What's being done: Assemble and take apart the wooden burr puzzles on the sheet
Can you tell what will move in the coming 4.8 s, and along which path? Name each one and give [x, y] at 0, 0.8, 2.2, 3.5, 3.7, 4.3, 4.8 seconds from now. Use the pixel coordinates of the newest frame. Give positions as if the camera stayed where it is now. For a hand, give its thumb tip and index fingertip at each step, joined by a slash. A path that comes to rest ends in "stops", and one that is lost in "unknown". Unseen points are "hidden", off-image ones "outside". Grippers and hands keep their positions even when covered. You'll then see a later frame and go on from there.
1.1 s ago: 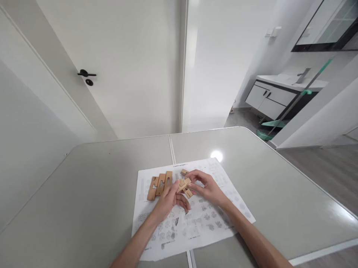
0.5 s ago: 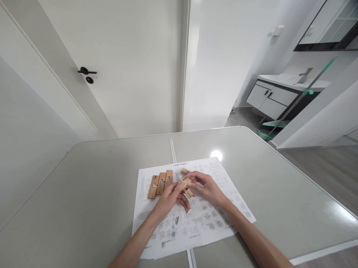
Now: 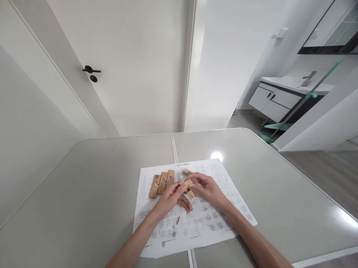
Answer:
light wooden burr puzzle: [187, 186] [181, 183] [185, 184] [185, 186] [199, 166] [218, 163] [218, 163]
left hand: [188, 183]/[194, 187] [193, 192]/[184, 177] [185, 191]/[185, 176] [193, 196]/[186, 172] [188, 188]/[180, 171] [172, 176]/[173, 177] [158, 168]/[163, 168]
right hand: [190, 185]/[187, 181] [196, 172]/[194, 172] [186, 187]/[190, 188] [191, 178]/[192, 190] [203, 166]/[201, 174] [208, 164]/[209, 168] [189, 180]/[190, 181]

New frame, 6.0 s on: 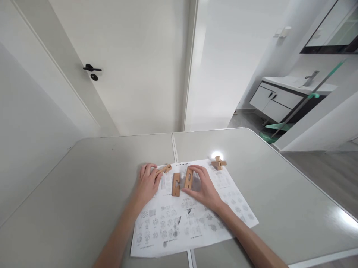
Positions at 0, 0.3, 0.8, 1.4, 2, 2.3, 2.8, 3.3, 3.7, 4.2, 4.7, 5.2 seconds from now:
brown slotted wooden plank: [166, 170] [179, 176] [178, 182] [186, 185] [186, 184] [182, 178] [171, 165] [176, 167] [177, 168] hidden hidden hidden
brown slotted wooden plank: [176, 185] [176, 185] [176, 185] [176, 185] [176, 185] [176, 185] [179, 188] [191, 176] [189, 177] hidden hidden hidden
brown slotted wooden plank: [189, 179] [191, 177] [188, 180] [180, 187] [180, 187] [177, 182] [170, 170] [175, 173] [175, 175] hidden hidden hidden
left hand: [162, 173]/[161, 175] [173, 175]/[168, 186] [174, 179]/[169, 188] [180, 181]/[186, 185] [179, 182]/[181, 192] [173, 177]/[175, 185] [169, 172]/[172, 178] [177, 176]/[180, 177] [179, 179]/[181, 179] [181, 188]/[181, 198] [184, 193]/[185, 202] [185, 189]/[182, 199]
right hand: [184, 189]/[189, 169] [186, 188]/[192, 169] [185, 195]/[189, 172] [180, 207]/[183, 178] [180, 207]/[184, 176] [180, 205]/[185, 170] [178, 200]/[179, 176] [200, 172]/[187, 167] [191, 185]/[185, 169] [185, 195]/[183, 172] [183, 200]/[184, 171] [190, 187]/[187, 172]

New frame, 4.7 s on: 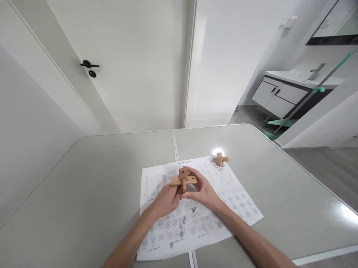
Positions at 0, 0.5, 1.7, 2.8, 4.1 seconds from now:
brown wooden cross puzzle: [183, 179] [188, 176] [198, 158] [206, 156] [205, 156]
left hand: [184, 190]/[185, 199] [185, 186]/[182, 196] [166, 169]/[165, 179] [170, 169]/[168, 180] [154, 164]/[152, 173]
right hand: [183, 196]/[184, 168] [189, 184]/[187, 169] [204, 162]/[203, 164] [184, 180]/[182, 184] [207, 158]/[204, 164]

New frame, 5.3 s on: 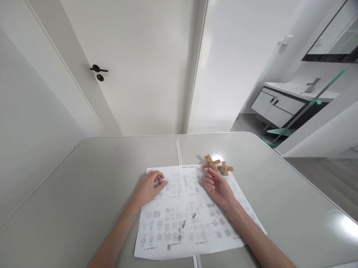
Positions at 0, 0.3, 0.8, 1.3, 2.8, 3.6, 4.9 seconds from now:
light wooden burr puzzle: [225, 169] [225, 169] [225, 169] [227, 166] [188, 191] [184, 187] [188, 179]
left hand: [166, 181]/[163, 181] [164, 179]/[162, 182] [164, 178]/[162, 181] [164, 178]/[162, 181] [190, 204]/[191, 186] [189, 198]/[183, 180] [167, 182]/[160, 169]
right hand: [210, 170]/[212, 171] [212, 167]/[213, 170] [213, 167]/[213, 170] [223, 164]/[222, 175] [189, 200]/[188, 212] [189, 192]/[186, 187] [193, 183]/[190, 181]

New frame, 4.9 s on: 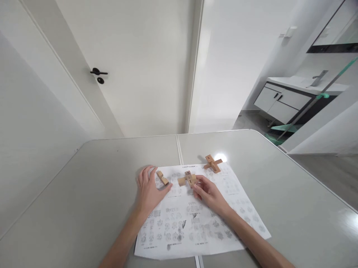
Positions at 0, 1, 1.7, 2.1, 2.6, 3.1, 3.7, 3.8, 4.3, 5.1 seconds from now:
light wooden burr puzzle: [189, 180] [190, 191] [183, 187] [183, 185] [166, 178] [163, 179] [163, 179] [163, 178] [161, 176] [160, 174]
light notched wooden bar: hidden [179, 188] [151, 171] [154, 181] [157, 181] [155, 182] [155, 182] [155, 181] [153, 180] [153, 177]
left hand: [168, 183]/[161, 170] [181, 190]/[183, 190] [153, 175]/[149, 180] [155, 184]/[149, 188] [164, 188]/[158, 171] [165, 188]/[160, 170] [165, 186]/[162, 171] [165, 185]/[162, 170] [163, 183]/[159, 169] [161, 179]/[155, 165]
right hand: [194, 184]/[191, 182] [194, 197]/[189, 203] [188, 193]/[190, 197] [186, 192]/[190, 195] [173, 183]/[175, 183] [176, 191]/[170, 187] [194, 187]/[190, 188] [194, 186]/[191, 187] [197, 179]/[196, 181] [213, 166]/[211, 170]

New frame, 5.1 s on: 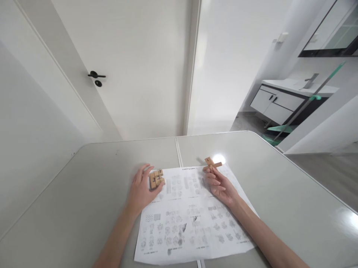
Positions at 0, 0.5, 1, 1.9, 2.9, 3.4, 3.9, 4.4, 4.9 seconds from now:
brown wooden cross puzzle: [213, 165] [193, 186] [188, 194] [187, 193] [188, 194] [189, 196] [198, 185] [193, 190] [187, 200]
left hand: [161, 181]/[155, 168] [190, 203]/[181, 178] [193, 211]/[186, 184] [194, 209]/[183, 181] [196, 206]/[186, 181] [197, 210]/[185, 181] [185, 196]/[186, 187] [185, 193]/[187, 195] [198, 229]/[182, 177]
right hand: [213, 168]/[211, 172] [192, 193]/[198, 210] [189, 203]/[196, 215] [196, 186]/[200, 199] [194, 186]/[192, 191] [196, 189]/[190, 190] [203, 187]/[202, 190] [199, 192]/[199, 194] [194, 201]/[195, 202]

